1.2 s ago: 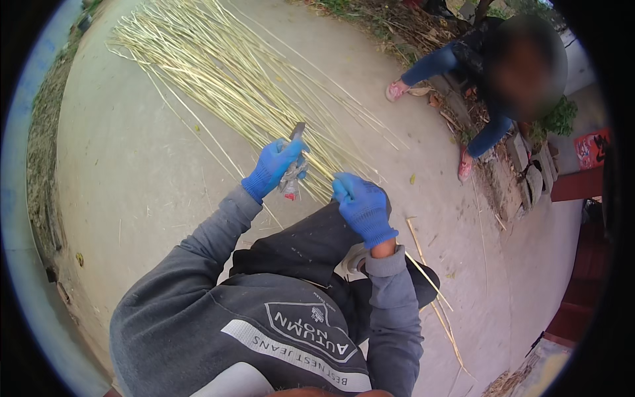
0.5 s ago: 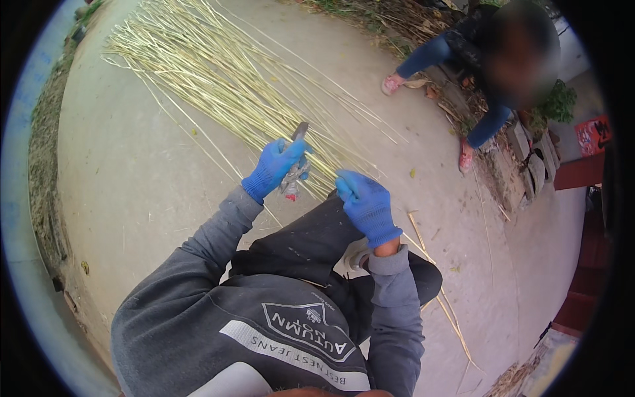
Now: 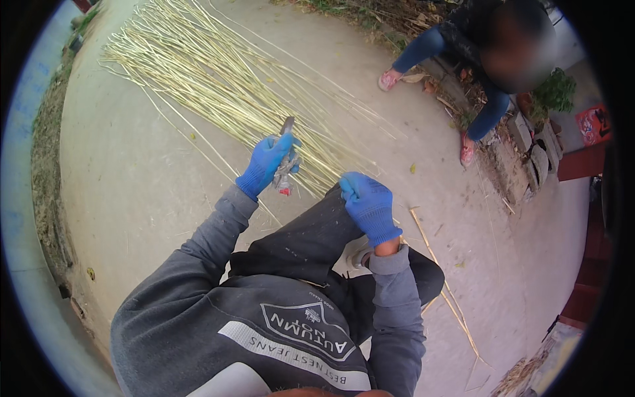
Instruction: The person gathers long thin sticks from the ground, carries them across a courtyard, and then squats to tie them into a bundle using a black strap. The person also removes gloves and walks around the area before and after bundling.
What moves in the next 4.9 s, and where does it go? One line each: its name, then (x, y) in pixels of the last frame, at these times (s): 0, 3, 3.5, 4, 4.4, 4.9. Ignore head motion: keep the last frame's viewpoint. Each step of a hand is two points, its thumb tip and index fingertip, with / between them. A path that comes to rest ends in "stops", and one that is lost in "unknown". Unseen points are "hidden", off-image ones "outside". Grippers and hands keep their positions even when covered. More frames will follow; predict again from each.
knife with cloth-wrapped handle: (285, 154) hidden hidden hidden (257, 209) (305, 141)
pair of long yellow stalks: (443, 286) (412, 289) (423, 283) (485, 272) (485, 270) (468, 251)
right hand: (344, 184)/(344, 177) (407, 277)/(404, 280) (418, 266)/(414, 267) (501, 282)/(503, 270) (504, 289)/(506, 277) (485, 254)/(484, 245)

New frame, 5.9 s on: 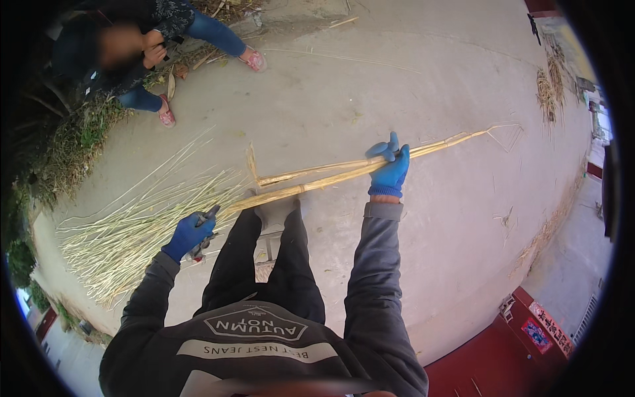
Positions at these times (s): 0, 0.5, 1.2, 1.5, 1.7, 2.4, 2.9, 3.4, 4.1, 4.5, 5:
knife with cloth-wrapped handle: (203, 231) (271, 227) (179, 143) hidden outside outside outside hidden hidden hidden hidden
pair of long yellow stalks: (372, 165) (401, 176) (470, 128) (494, 35) (517, 72) (571, 126) (559, 71) (536, 32) (536, 8) hidden hidden
left hand: (212, 222)/(209, 225) (281, 236)/(282, 177) (154, 140)/outside unknown
right hand: (408, 146)/(394, 134) (435, 142)/(421, 134) (490, 114)/(476, 98) (525, 94)/(523, 88) (529, 116)/(528, 114) (586, 201)/(585, 195) (573, 160)/(571, 155) (539, 99)/(536, 94) (542, 53)/(538, 49) unknown

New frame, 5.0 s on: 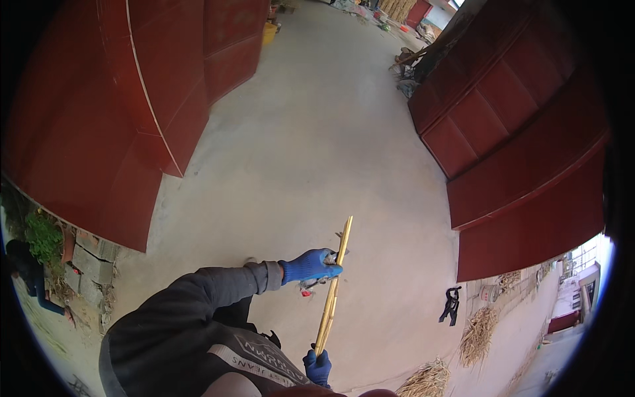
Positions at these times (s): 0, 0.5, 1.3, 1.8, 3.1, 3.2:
knife with cloth-wrapped handle: (317, 272) (272, 165) (251, 129) (281, 48) (328, 28) (328, 29)
pair of long yellow stalks: (328, 313) (359, 232) (380, 126) (377, 86) (384, 52) (385, 51)
left hand: (338, 272)/(335, 269) (282, 156)/(281, 162) (260, 128)/(252, 132) (285, 48)/(281, 50) (330, 29)/(327, 30) (330, 29)/(328, 30)
right hand: (310, 352)/(312, 348) (352, 267)/(354, 267) (377, 132)/(377, 138) (374, 93)/(375, 96) (381, 51)/(381, 54) (381, 51)/(382, 54)

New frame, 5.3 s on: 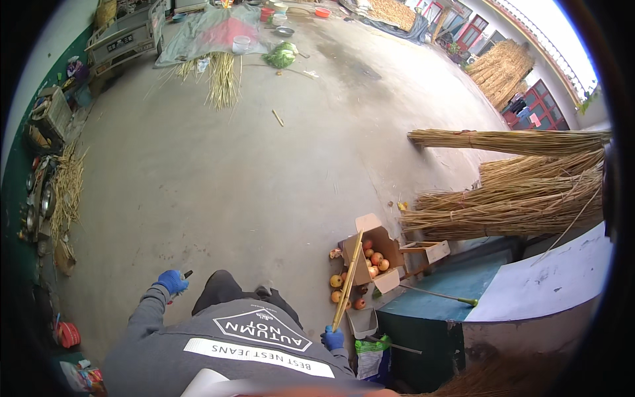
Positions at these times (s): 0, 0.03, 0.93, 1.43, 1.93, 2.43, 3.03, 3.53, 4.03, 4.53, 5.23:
knife with cloth-wrapped handle: (180, 283) (182, 281) (292, 114) (295, 107) (325, 63) (333, 68) (371, 50) (382, 59) (403, 54) (403, 56) (406, 43)
pair of long yellow stalks: (342, 303) (345, 298) (377, 189) (398, 148) (393, 121) (403, 107) (412, 93) (429, 91) (435, 84) (439, 77) (433, 65)
left hand: (184, 283)/(181, 285) (187, 282)/(184, 284) (295, 117)/(291, 118) (298, 108)/(293, 110) (328, 64)/(324, 65) (336, 69)/(331, 70) (373, 51)/(371, 51) (384, 59)/(381, 60) (404, 55)/(402, 55) (405, 56)/(403, 56) (408, 43)/(406, 44)
right hand: (326, 327)/(327, 331) (330, 320)/(330, 324) (365, 201)/(365, 206) (388, 152)/(387, 156) (384, 122)/(383, 126) (398, 106)/(396, 109) (406, 91)/(405, 92) (424, 91)/(423, 92) (431, 83)/(431, 84) (436, 77)/(436, 77) (432, 66)/(432, 67)

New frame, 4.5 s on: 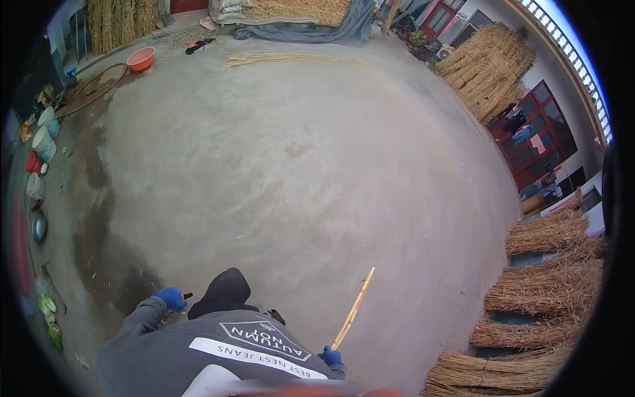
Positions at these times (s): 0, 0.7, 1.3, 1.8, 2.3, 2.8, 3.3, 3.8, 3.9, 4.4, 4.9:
knife with cloth-wrapped handle: (181, 300) (242, 140) (263, 126) (269, 65) (289, 66) (283, 43) (287, 40) (292, 26) (293, 27) (305, 29) (312, 33)
pair of long yellow stalks: (343, 331) (359, 235) (359, 167) (341, 131) (338, 97) (332, 72) (328, 62) (304, 67) (304, 69) (300, 76) (293, 77)
left hand: (184, 305)/(180, 304) (245, 141)/(240, 145) (267, 124)/(262, 129) (273, 64)/(270, 66) (292, 66)/(288, 68) (284, 43)/(283, 44) (288, 40)/(287, 41) (292, 27)/(292, 27) (294, 28)/(293, 28) (305, 29)/(305, 30) (312, 33)/(312, 35)
right hand: (326, 346)/(324, 351) (350, 214)/(349, 220) (361, 130)/(363, 133) (349, 81)/(350, 83) (343, 52)/(342, 53) (332, 35)/(332, 35) (328, 28)/(328, 29) (311, 29)/(310, 29) (311, 31)/(310, 31) (305, 37)/(303, 36) (287, 33)/(283, 30)

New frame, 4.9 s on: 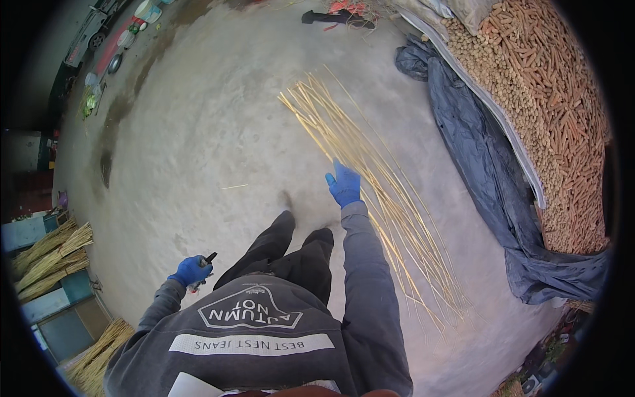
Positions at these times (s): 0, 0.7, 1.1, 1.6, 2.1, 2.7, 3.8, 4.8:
knife with cloth-wrapped handle: (201, 269) (192, 223) (186, 237) (182, 225) (142, 208) (114, 194) (90, 224) (71, 223)
left hand: (211, 267)/(206, 269) (197, 220)/(197, 223) (189, 234)/(191, 238) (182, 218)/(185, 220) (173, 211)/(179, 215) (113, 189)/(116, 193) (88, 221)/(91, 223) (71, 220)/(72, 222)
right hand: (327, 177)/(337, 160) (363, 259)/(365, 259) (334, 189)/(338, 190) (274, 104)/(289, 111) (182, 76)/(187, 78) (145, 107)/(151, 107) (102, 148)/(107, 145) (79, 173)/(81, 171)

